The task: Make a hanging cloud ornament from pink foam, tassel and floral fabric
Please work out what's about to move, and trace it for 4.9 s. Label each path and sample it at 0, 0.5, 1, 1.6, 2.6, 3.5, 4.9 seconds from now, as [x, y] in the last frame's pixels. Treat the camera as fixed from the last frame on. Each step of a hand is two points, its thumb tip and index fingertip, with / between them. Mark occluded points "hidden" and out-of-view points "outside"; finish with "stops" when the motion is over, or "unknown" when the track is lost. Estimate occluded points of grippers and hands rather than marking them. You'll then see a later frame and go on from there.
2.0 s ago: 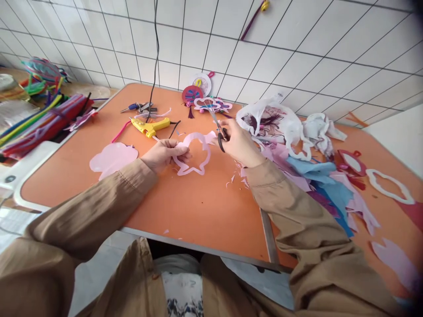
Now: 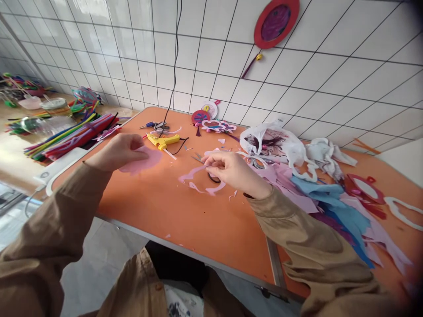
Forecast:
pink foam cloud outline: [204, 175] [205, 185] [194, 184] [197, 186] [195, 173] [201, 154] [194, 161]
solid pink foam cloud: [141, 159] [195, 171] [194, 175] [197, 180] [195, 170] [202, 153] [195, 158]
left hand: [147, 155]/[142, 153] [206, 152]/[198, 153] unknown
right hand: [205, 169]/[207, 171] [204, 162]/[208, 161] [203, 167]/[207, 169] [201, 166]/[202, 167] [201, 160]/[206, 165] [212, 151]/[223, 160] [206, 158]/[213, 163]

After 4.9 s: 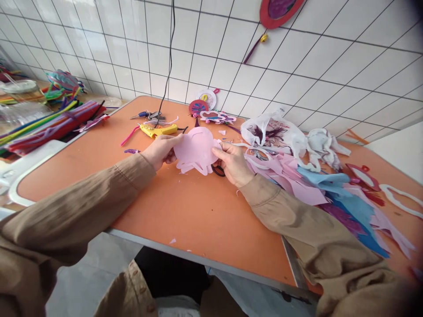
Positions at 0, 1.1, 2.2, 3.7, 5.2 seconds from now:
pink foam cloud outline: [196, 152] [197, 158] [194, 165] [197, 160] [196, 160]
solid pink foam cloud: [197, 149] [197, 157] [195, 163] [198, 158] [196, 159]
left hand: [189, 134]/[181, 146] [191, 147]/[183, 151] [194, 147]/[181, 153] [187, 147]/[182, 151] [181, 118]/[182, 148]

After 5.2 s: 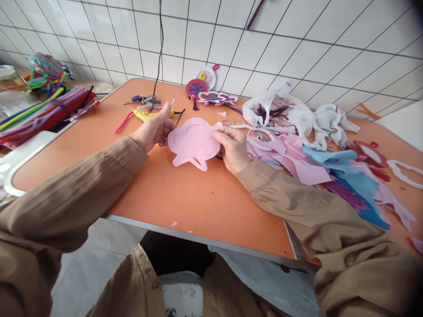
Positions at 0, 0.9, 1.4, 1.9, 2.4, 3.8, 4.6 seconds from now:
pink foam cloud outline: [194, 144] [194, 146] [194, 150] [190, 159] [188, 161] [184, 156] [191, 144]
solid pink foam cloud: [194, 143] [194, 144] [194, 147] [191, 155] [189, 157] [151, 145] [132, 140]
left hand: [175, 98]/[178, 132] [186, 129]/[173, 139] [189, 132]/[174, 142] unknown
right hand: [212, 133]/[217, 142] [208, 128]/[216, 143] [204, 132]/[213, 143] [197, 139]/[206, 149] [198, 140]/[205, 151] [195, 145]/[198, 147] [207, 132]/[204, 138]

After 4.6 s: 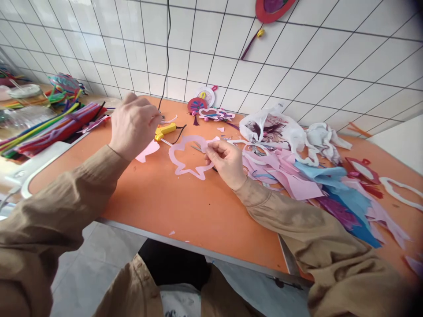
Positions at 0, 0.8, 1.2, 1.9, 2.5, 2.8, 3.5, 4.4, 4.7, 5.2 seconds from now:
pink foam cloud outline: [192, 158] [185, 150] [185, 153] [184, 145] [181, 137] [183, 139] [182, 146] [181, 139] [184, 145] [185, 146]
black-handled scissors: [206, 154] [206, 154] [206, 154] [206, 154] [206, 157] [215, 159] [227, 145] [203, 158] [199, 161] [198, 160]
left hand: [163, 116]/[160, 126] [200, 162]/[195, 158] [196, 166]/[197, 154] [188, 149]/[186, 153] [183, 144]/[181, 147] [184, 140]/[182, 145] [184, 141]/[178, 151] [184, 135]/[181, 147] [191, 141]/[184, 153] [193, 144]/[184, 155]
right hand: [206, 148]/[204, 152] [200, 157]/[196, 152] [195, 160]/[196, 152] [220, 144]/[217, 143] [224, 169]/[209, 162] [222, 163]/[212, 158] [232, 155]/[227, 147] [198, 165]/[195, 170] [197, 166]/[190, 173] [198, 165]/[187, 168]

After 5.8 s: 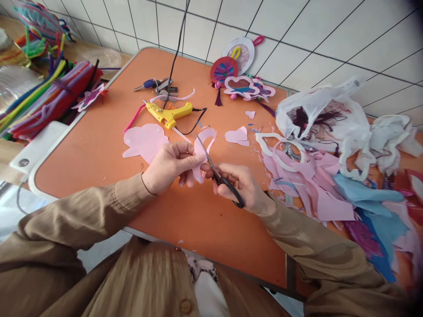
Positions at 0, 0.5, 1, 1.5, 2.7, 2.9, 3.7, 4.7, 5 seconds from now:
left hand: [214, 156]/[200, 164] [212, 156]/[199, 164] [211, 151]/[197, 163] [209, 148]/[194, 162] [206, 153]/[191, 154] [207, 154]/[192, 155] [207, 154]/[193, 155] [206, 151]/[192, 153] [207, 155]/[192, 156]
right hand: [216, 189]/[202, 177] [215, 189]/[203, 179] [213, 189]/[204, 180] [213, 190]/[204, 182] [209, 192]/[207, 185] stops

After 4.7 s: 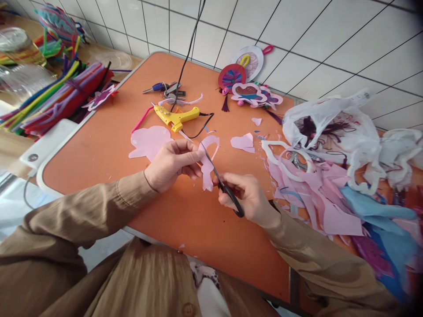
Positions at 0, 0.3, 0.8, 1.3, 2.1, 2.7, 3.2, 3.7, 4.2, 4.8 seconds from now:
pink foam cloud outline: [208, 161] [206, 162] [205, 162] [206, 162] [205, 162] [206, 155] [228, 170] [227, 191] [223, 185] [224, 184]
black-handled scissors: [220, 180] [220, 181] [219, 181] [220, 181] [219, 182] [231, 174] [331, 134] [239, 164] [292, 141] [260, 153]
left hand: [214, 156]/[199, 157] [214, 160]/[198, 160] [214, 163]/[199, 163] [216, 160]/[199, 164] [215, 160]/[199, 164] [210, 155]/[197, 156] [218, 172]/[205, 169] [225, 185]/[211, 179] [214, 179]/[206, 178] [219, 163]/[206, 167]
right hand: [212, 197]/[212, 189] [212, 198]/[212, 190] [211, 198]/[213, 190] [212, 198]/[214, 191] [210, 198]/[214, 191] [221, 188]/[220, 178] [262, 153]/[285, 131] [220, 178]/[223, 146] [258, 150]/[264, 131] [238, 177]/[237, 156]

